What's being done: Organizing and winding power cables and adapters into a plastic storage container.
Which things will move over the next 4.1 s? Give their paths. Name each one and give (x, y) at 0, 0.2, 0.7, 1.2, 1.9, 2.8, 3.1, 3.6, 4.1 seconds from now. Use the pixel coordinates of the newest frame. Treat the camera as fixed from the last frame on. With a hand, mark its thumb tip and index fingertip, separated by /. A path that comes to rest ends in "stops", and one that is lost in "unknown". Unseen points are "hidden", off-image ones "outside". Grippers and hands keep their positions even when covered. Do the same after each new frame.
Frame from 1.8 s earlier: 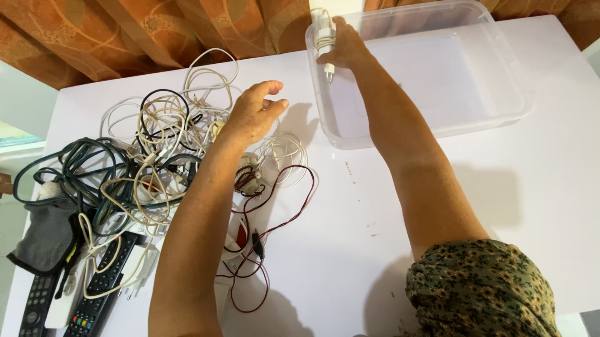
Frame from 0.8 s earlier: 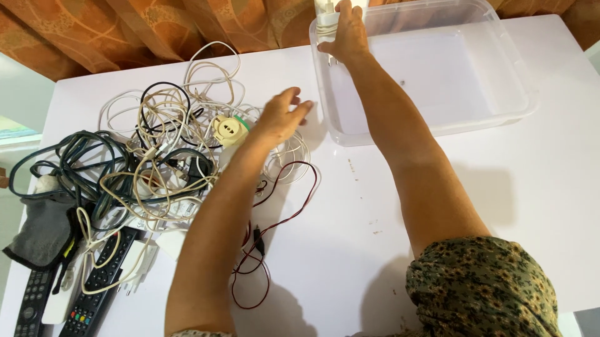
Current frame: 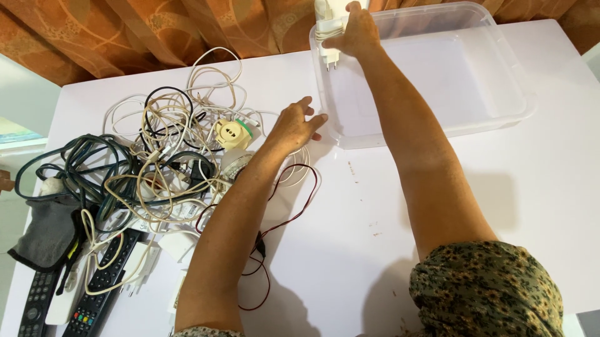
white charger with cable wound around it: (329, 36) (328, 37) (307, 35) stops
white USB power adapter with gold label: hidden hidden (170, 280) (170, 280) (170, 280) (170, 280) (160, 280) (157, 277) (107, 258)
left hand: (324, 116)/(307, 100) (307, 113)/(296, 97) (187, 117)/(183, 99) (9, 216)/(3, 196) (43, 289)/(40, 279) (154, 293)/(139, 276) (170, 293)/(148, 279) (169, 290)/(147, 274) (115, 264)/(93, 242)
right hand: (325, 47)/(349, 7) (329, 25)/outside (284, 165)/(282, 150) (291, 157)/(288, 154) (293, 158)/(293, 159) (294, 157)/(296, 160) (293, 159)/(294, 161) (294, 158)/(295, 160) (298, 158)/(299, 163)

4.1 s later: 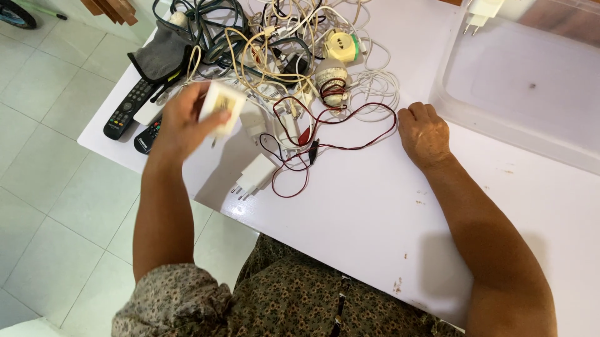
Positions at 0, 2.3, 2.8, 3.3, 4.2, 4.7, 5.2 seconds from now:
white USB power adapter with gold label: (222, 108) hidden outside (364, 6) (324, 53) (314, 48) (295, 25)
beige USB cable: (258, 61) (258, 61) (258, 61) (471, 4) hidden hidden (536, 20)
right hand: (407, 118)/(407, 123) (402, 96)/(411, 78) (380, 56)/(382, 52) outside unknown

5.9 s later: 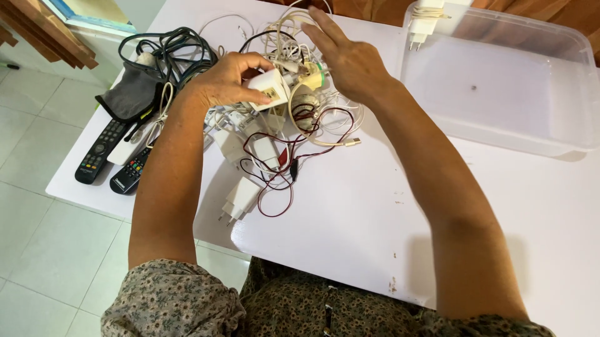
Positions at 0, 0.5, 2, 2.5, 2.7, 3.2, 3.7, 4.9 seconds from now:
white USB power adapter with gold label: (268, 90) (268, 95) (224, 78) (264, 76) (283, 80) (250, 38) (267, 68) (249, 42)
beige USB cable: (300, 117) (298, 83) (438, 51) (398, 16) (394, 22) (431, 50) (435, 55) (455, 34)
white USB cable: (286, 58) hidden (313, 35) (305, 63) (302, 57) (297, 47) (311, 63) (314, 54)
left hand: (267, 103)/(274, 73) (265, 112)/(277, 83) (228, 84)/(226, 61) (262, 88)/(272, 52) (282, 92)/(294, 61) (254, 49)/(254, 20) (273, 82)/(279, 45) (249, 53)/(255, 22)
right hand: (328, 55)/(307, 25) (296, 62)/(284, 57) outside (402, 14)/(405, 9) (393, 28)/(395, 19) (442, 53)/(450, 49) outside/(484, 24) (459, 42)/(459, 46)

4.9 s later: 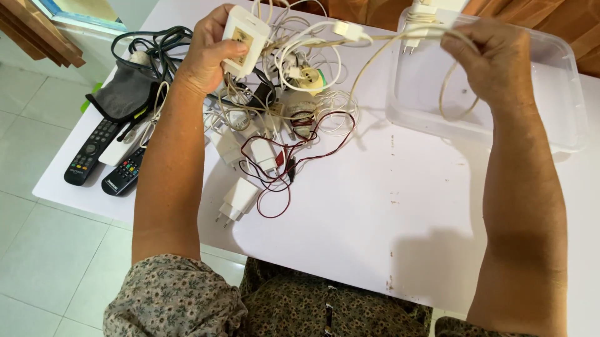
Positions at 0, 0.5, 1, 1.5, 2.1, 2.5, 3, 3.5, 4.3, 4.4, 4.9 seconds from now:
white USB power adapter with gold label: (244, 40) (257, 68) (305, 84) (302, 86) (261, 47) (277, 73) (288, 83) (296, 85) (302, 97) stops
beige USB cable: (441, 33) (420, 54) (392, 62) (433, 63) (428, 76) (396, 161) (385, 171) stops
white USB cable: (309, 47) (303, 46) (295, 61) (301, 35) (309, 13) (310, 51) (319, 76) (335, 65) (331, 56) (333, 63) (327, 62)
left hand: (243, 50)/(249, 20) (255, 74)/(264, 43) (308, 103)/(314, 62) (305, 100)/(312, 70) (266, 66)/(271, 28) (278, 90)/(283, 56) (288, 103)/(296, 68) (296, 102)/(304, 69) (303, 112)/(314, 79) (303, 110)/(310, 74) (309, 108)/(314, 75)
right hand: (445, 41)/(445, 45) outside/(460, 20) outside/(421, 21) outside/(478, 11) (437, 78)/(432, 79) (396, 119)/(403, 96) (344, 100)/(340, 93) (381, 81)/(379, 82) (382, 54)/(381, 59) (376, 71)/(376, 69) (363, 89)/(361, 85)

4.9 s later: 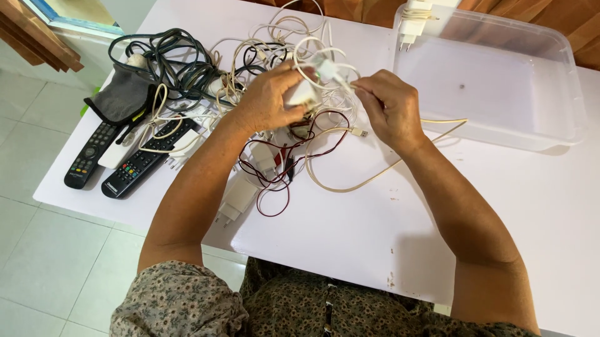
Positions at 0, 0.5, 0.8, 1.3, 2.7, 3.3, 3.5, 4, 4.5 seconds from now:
white USB power adapter with gold label: (300, 95) (269, 78) (255, 71) (241, 64) (294, 51) (336, 60) (341, 62) (341, 56) (361, 80)
beige USB cable: (384, 170) (394, 165) (410, 156) (402, 167) (406, 171) (385, 182) (400, 178) (429, 174) (429, 192)
white USB cable: (323, 64) (328, 62) (294, 46) (268, 60) (268, 106) stops
left hand: (306, 109)/(311, 76) (274, 93)/(273, 60) (262, 89)/(261, 60) (248, 67)/(243, 52) (300, 52)/(292, 35) (334, 59)/(329, 48) (337, 61)/(332, 44) (333, 46)/(340, 38) (360, 84)/(366, 53)
right hand: (360, 89)/(357, 85) (434, 85)/(428, 90) (506, 69)/(493, 75) (444, 113)/(439, 119) (391, 123)/(390, 121) (365, 144)/(369, 139) (381, 132)/(384, 125) (527, 73)/(529, 67) (435, 85)/(431, 74)

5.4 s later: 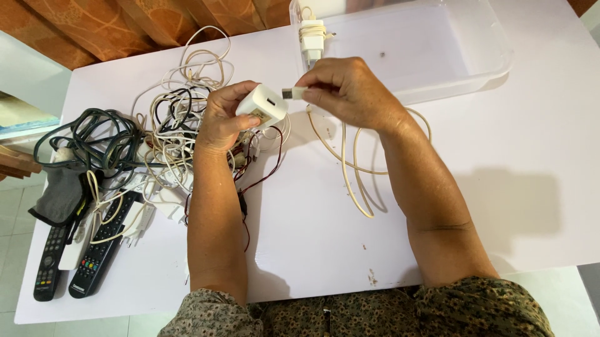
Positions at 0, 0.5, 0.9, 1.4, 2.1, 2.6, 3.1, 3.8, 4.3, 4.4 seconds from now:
white USB power adapter with gold label: (262, 107) (265, 112) (269, 114) (270, 115) (273, 118) (274, 119) (273, 119) (273, 118) (271, 112) (271, 112)
left hand: (256, 120)/(259, 89) (260, 126)/(267, 96) (266, 128)/(272, 97) (268, 130)/(273, 98) (273, 131)/(278, 99) (274, 132)/(280, 101) (274, 131)/(279, 101) (275, 131)/(280, 100) (272, 119)/(274, 93) (273, 118)/(276, 92)
right hand: (302, 93)/(300, 90) (297, 108)/(295, 104) (301, 112)/(301, 106) (302, 112)/(302, 107) (303, 114)/(305, 110) (303, 115)/(304, 111) (302, 115)/(303, 113) (301, 115)/(302, 115) (305, 100)/(305, 100) (305, 100)/(306, 100)

